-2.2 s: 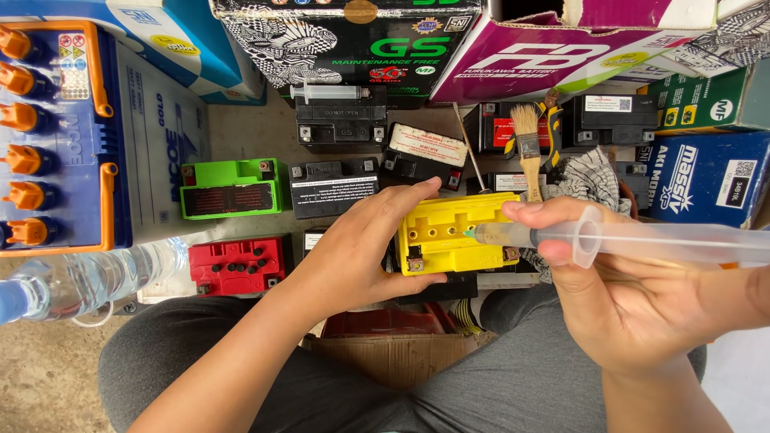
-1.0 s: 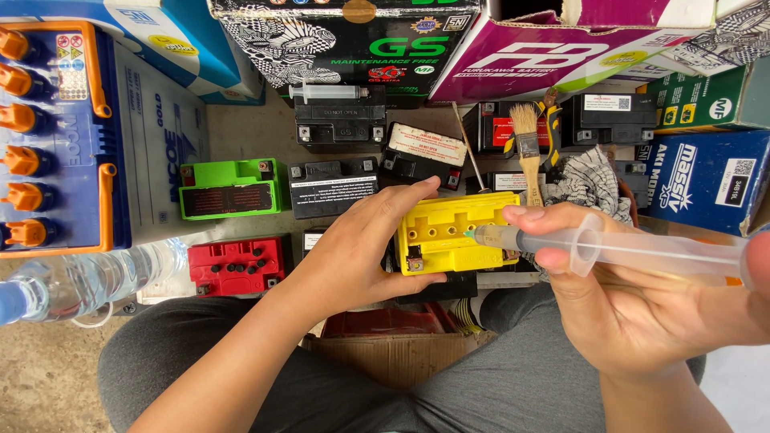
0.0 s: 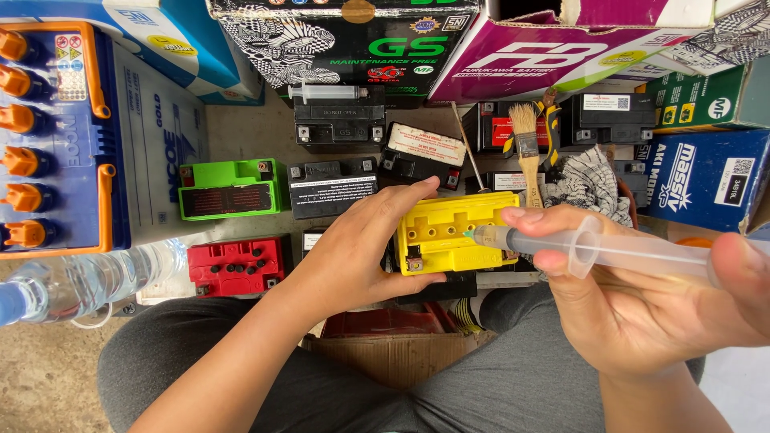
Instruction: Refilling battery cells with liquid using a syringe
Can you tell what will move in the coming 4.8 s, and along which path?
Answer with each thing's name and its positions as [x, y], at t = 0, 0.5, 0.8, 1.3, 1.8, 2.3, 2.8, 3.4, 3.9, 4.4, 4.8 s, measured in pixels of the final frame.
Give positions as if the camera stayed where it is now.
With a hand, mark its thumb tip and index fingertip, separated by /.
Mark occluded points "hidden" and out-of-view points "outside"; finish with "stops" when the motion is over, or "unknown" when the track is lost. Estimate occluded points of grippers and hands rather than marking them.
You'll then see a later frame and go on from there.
right hand: [551, 249]/[709, 269] [551, 253]/[694, 272] [549, 253]/[692, 265] [549, 254]/[682, 261] [559, 246]/[690, 234] [552, 253]/[649, 235] [553, 259]/[628, 245] [551, 258]/[616, 246] [550, 263]/[601, 240] [549, 259]/[596, 236] [551, 264]/[595, 242]

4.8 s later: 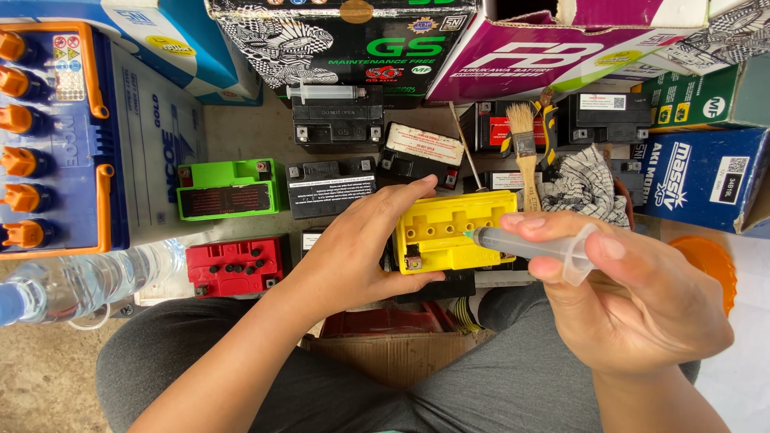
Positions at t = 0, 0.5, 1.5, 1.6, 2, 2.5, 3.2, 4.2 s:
clear syringe with green needle hub: [541, 248] [541, 247] [562, 243] [571, 246] [627, 265] [468, 306] [341, 240] [351, 225]
left hand: [439, 282]/[432, 180] [440, 282]/[432, 180] [439, 282]/[431, 180] [439, 283]/[429, 181] [438, 306]/[420, 182] [359, 311]/[357, 278] [349, 246]/[325, 215] [431, 275]/[407, 194]
right hand: [548, 262]/[591, 239] [545, 257]/[579, 233] [580, 253]/[642, 228] [593, 254]/[659, 230] [670, 277]/[764, 264] [459, 367]/[471, 361] [422, 387]/[438, 388] [469, 270]/[499, 182]

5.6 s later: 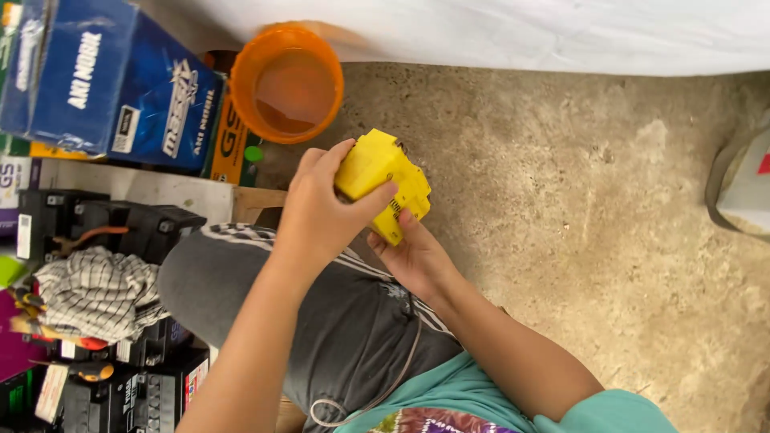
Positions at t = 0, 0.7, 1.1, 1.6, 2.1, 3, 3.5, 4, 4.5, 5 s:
yellow motorcycle battery: [383, 183] [388, 184] [386, 181] [380, 175] [376, 178] [362, 172] [363, 177] [366, 177] [343, 191] [343, 191]
left hand: [389, 191]/[348, 143] [396, 163]/[357, 151] [389, 158]/[343, 143] [382, 152]/[336, 142] [373, 151]/[327, 143] [354, 144]/[328, 134] [369, 146]/[330, 141] [349, 153]/[326, 138] [281, 155]/[294, 115] [292, 159]/[295, 117]
right hand: [403, 210]/[384, 197] [405, 188]/[387, 208] [404, 185]/[385, 207] [399, 180]/[379, 202] [387, 186]/[373, 206] [371, 185]/[357, 197] [378, 181]/[358, 204] [368, 191]/[367, 194] [341, 224]/[386, 173] [343, 225]/[385, 176]

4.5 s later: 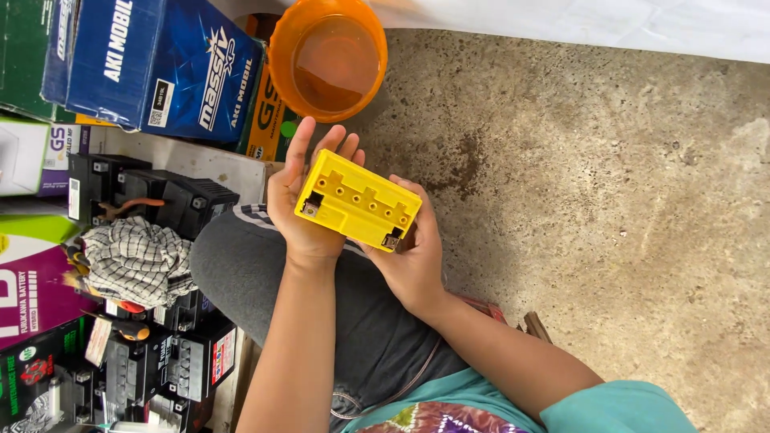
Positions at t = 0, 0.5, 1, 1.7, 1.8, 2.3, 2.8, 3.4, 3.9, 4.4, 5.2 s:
yellow motorcycle battery: [359, 202] [359, 202] [360, 202] [387, 183] [386, 181] [385, 181] [383, 179] [383, 179] [361, 178] [296, 254] [257, 283]
left hand: [294, 165]/[309, 120] [306, 169]/[311, 122] [308, 167]/[314, 122] [383, 142]/[360, 147] [384, 141]/[358, 148] [379, 142]/[341, 142] [375, 141]/[330, 138] [376, 141]/[332, 138] [329, 172]/[301, 145] [288, 295]/[246, 223] [248, 321]/[193, 261]
right hand: [357, 235]/[406, 182] [360, 235]/[405, 186] [360, 234]/[406, 184] [398, 193]/[381, 205] [398, 190]/[380, 207] [398, 190]/[380, 207] [398, 188]/[379, 204] [400, 188]/[379, 202] [369, 205]/[372, 184] [324, 277]/[317, 210] [291, 301]/[274, 234]

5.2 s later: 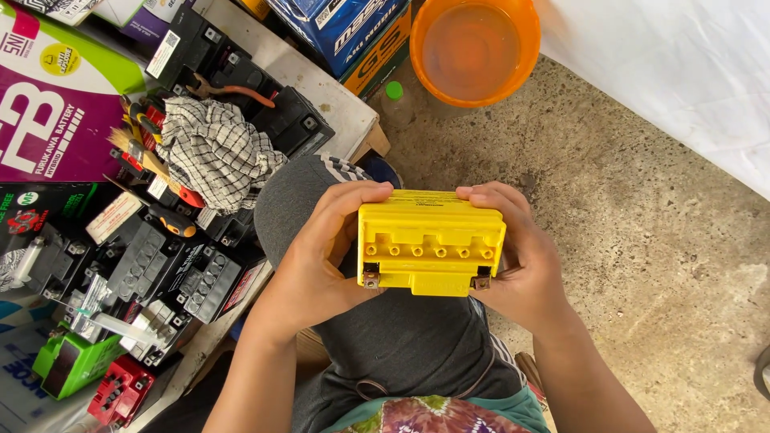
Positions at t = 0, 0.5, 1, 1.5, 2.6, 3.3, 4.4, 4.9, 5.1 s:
yellow motorcycle battery: [430, 242] [423, 237] [434, 194] [486, 177] [466, 180] [481, 186] [459, 177] [386, 181] [282, 213]
left hand: [400, 275]/[386, 193] [392, 274]/[381, 188] [432, 241]/[406, 136] [518, 166]/[472, 100] [510, 153]/[463, 72] [524, 157]/[482, 94] [489, 158]/[436, 99] [336, 255]/[295, 133] [236, 297]/[183, 199]
right hand: [443, 271]/[470, 201] [428, 265]/[459, 199] [439, 250]/[438, 199] [492, 203]/[454, 194] [468, 218]/[439, 194] [482, 213]/[446, 196] [463, 209]/[442, 198] [416, 232]/[422, 178] [333, 257]/[330, 176]

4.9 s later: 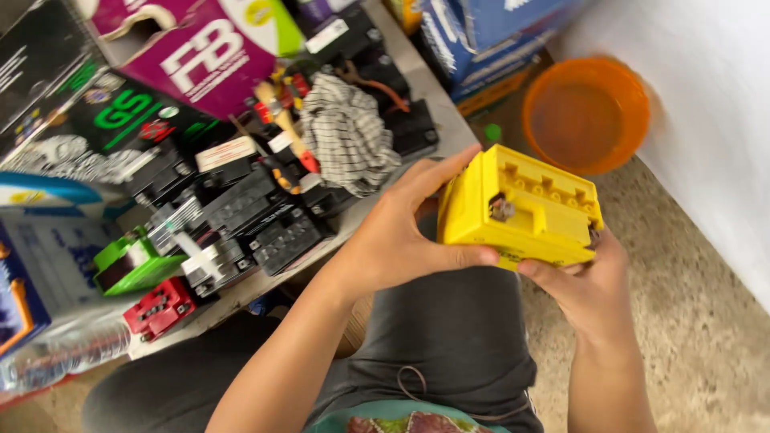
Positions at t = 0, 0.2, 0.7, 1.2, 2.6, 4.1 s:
yellow motorcycle battery: [523, 208] [430, 203] [226, 199] [227, 193] [217, 190] [209, 188]
black and white checkered cloth: [346, 132] [346, 132] [346, 132] [346, 132] [342, 140] [291, 68]
left hand: [488, 254]/[478, 143] [383, 259]/[366, 163] [220, 248]/[172, 192] [209, 233]/[170, 185] [204, 243]/[154, 184] [205, 238]/[154, 181]
right hand: [522, 261]/[537, 217] [444, 256]/[465, 187] [252, 228]/[231, 151] [253, 214]/[232, 147] [312, 159]/[296, 99] [257, 104]/[207, 39]

